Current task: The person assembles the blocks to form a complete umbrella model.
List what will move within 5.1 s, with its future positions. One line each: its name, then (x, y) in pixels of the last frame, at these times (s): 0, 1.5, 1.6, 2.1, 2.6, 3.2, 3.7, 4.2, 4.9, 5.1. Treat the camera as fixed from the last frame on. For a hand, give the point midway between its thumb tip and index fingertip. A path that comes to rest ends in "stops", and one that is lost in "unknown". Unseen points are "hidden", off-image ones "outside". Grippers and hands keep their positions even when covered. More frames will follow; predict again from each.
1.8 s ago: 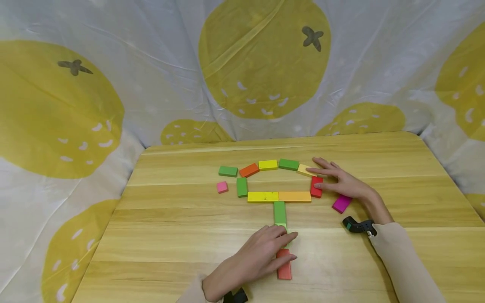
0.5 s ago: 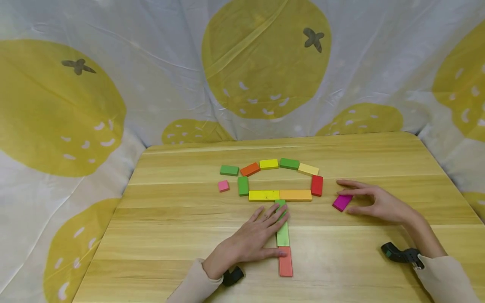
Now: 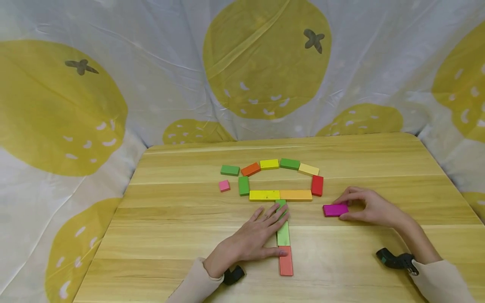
magenta rectangular block: (336, 210) (312, 234) (307, 236) (281, 269) (273, 281) stops
right hand: (332, 213) (307, 234) (303, 238) (274, 271) (267, 284) (267, 284) (268, 282) (296, 191) (303, 186) (303, 187)

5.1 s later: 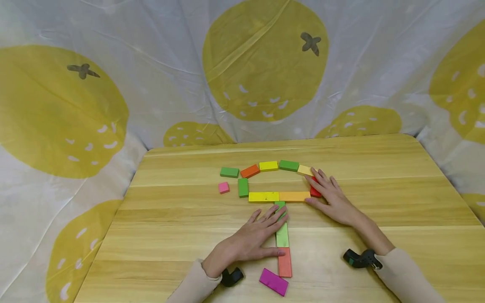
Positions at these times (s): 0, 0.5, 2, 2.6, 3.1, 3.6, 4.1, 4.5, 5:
green rectangular block: (230, 173) (230, 173) (227, 172) (243, 226) (245, 255) (248, 263) stops

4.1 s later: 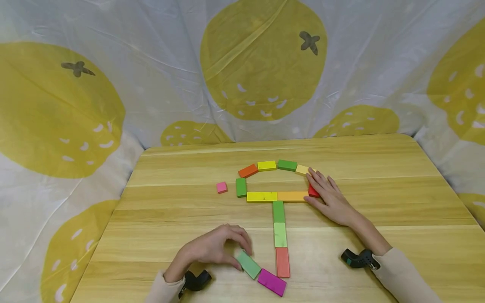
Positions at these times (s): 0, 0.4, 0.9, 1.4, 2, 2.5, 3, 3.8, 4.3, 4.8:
small pink square block: (222, 188) (222, 188) (221, 189) (223, 213) (230, 229) (230, 234) (228, 241) (234, 246) stops
left hand: (242, 261) (213, 190) (216, 191) (219, 216) (227, 232) (226, 235) (224, 241) (230, 247) stops

